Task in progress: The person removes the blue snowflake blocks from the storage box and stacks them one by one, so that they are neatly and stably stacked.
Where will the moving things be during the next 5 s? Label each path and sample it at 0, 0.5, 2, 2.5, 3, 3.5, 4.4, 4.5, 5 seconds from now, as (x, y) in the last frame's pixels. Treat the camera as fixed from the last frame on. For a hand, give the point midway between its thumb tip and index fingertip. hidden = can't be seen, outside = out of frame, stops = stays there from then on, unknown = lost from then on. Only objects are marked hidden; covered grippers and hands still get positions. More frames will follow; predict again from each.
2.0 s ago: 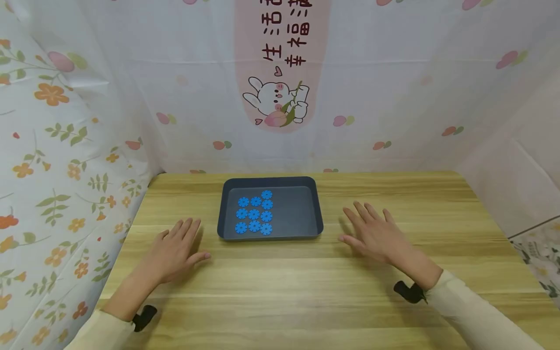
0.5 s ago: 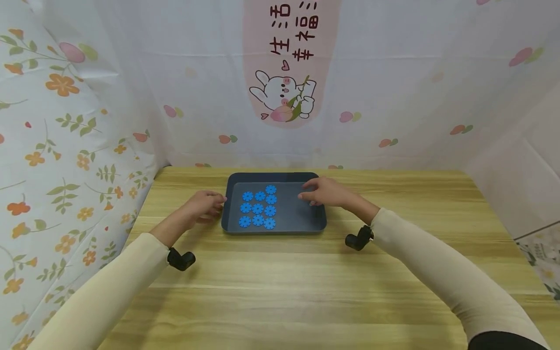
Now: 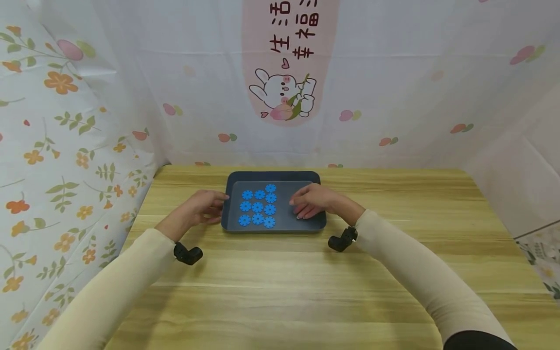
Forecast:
blue snowflake block: (269, 222) (269, 222) (269, 222) (270, 223) (275, 212) (294, 200) (334, 192) (337, 193) (342, 198)
right hand: (293, 203) (282, 212) (273, 222) (277, 220) (282, 211) (298, 196) (340, 191) (343, 192) (348, 196)

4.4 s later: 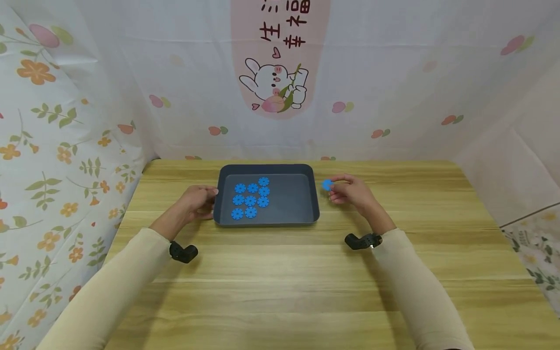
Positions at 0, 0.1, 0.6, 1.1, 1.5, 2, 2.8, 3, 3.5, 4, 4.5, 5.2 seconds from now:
blue snowflake block: (327, 185) (330, 186) (335, 191) stops
blue snowflake block: (263, 202) (263, 202) (263, 202) (263, 202) (263, 202) (263, 202) (263, 202) (263, 202) (263, 202) (263, 202) (268, 204) (279, 194)
right hand: (333, 183) (335, 184) (341, 189) (341, 190) (341, 185) (326, 169) (281, 185) (274, 189) (264, 199) (264, 202) (270, 204) (279, 192)

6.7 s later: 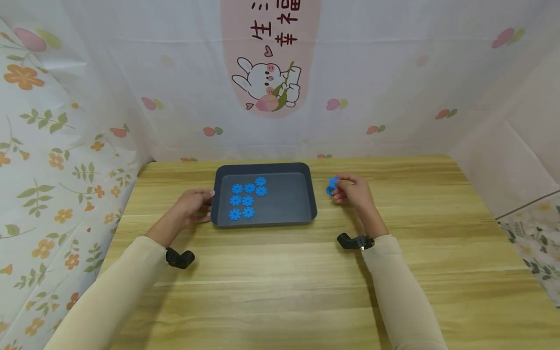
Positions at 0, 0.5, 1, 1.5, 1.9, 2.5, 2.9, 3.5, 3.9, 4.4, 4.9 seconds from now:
right hand: (339, 179) (336, 185) (336, 186) (336, 188) (336, 187) (331, 171) (310, 161) (281, 170) (269, 179) (261, 189) (264, 193)

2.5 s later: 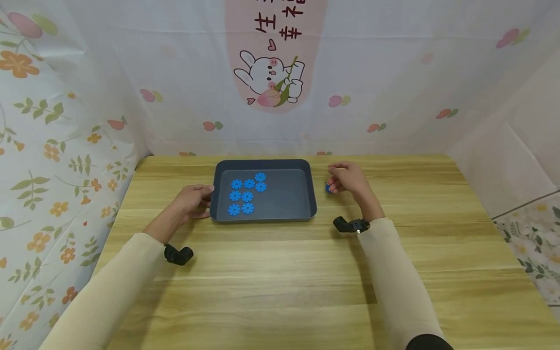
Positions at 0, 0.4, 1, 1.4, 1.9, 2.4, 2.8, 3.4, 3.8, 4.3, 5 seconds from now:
blue snowflake block: (261, 187) (261, 187) (261, 187) (261, 187) (261, 187) (261, 188) (263, 191) (266, 188) (271, 184) (285, 179) (310, 177)
right hand: (331, 168) (311, 158) (281, 167) (269, 175) (261, 185) (263, 189) (266, 193) (266, 191) (271, 185) (285, 177) (314, 173)

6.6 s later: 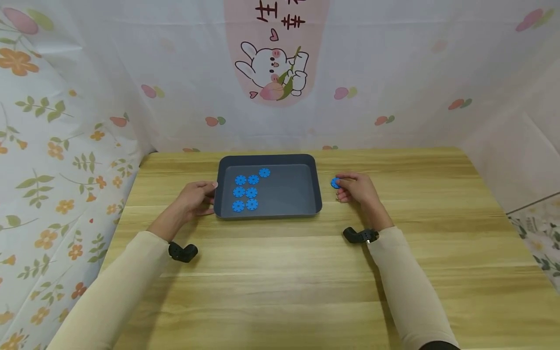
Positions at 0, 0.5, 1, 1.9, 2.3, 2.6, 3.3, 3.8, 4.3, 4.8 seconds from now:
right hand: (340, 177) (340, 178) (342, 172) (311, 150) (295, 153) (281, 158) (265, 168) (265, 175) (269, 179) (272, 184)

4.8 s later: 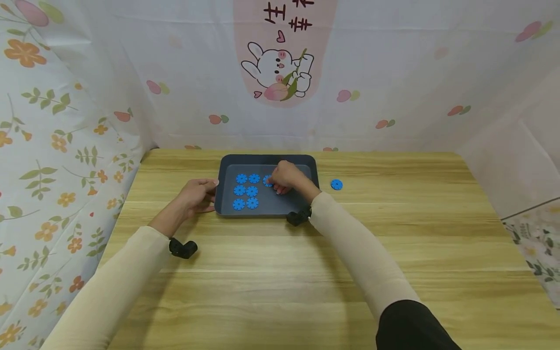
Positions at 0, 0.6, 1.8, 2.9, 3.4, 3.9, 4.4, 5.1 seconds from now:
blue snowflake block: (268, 181) (281, 173) (318, 177) (337, 181) stops
right hand: (272, 183) (282, 171) (320, 173) (343, 177) (342, 179) (342, 180) (343, 173) (320, 148)

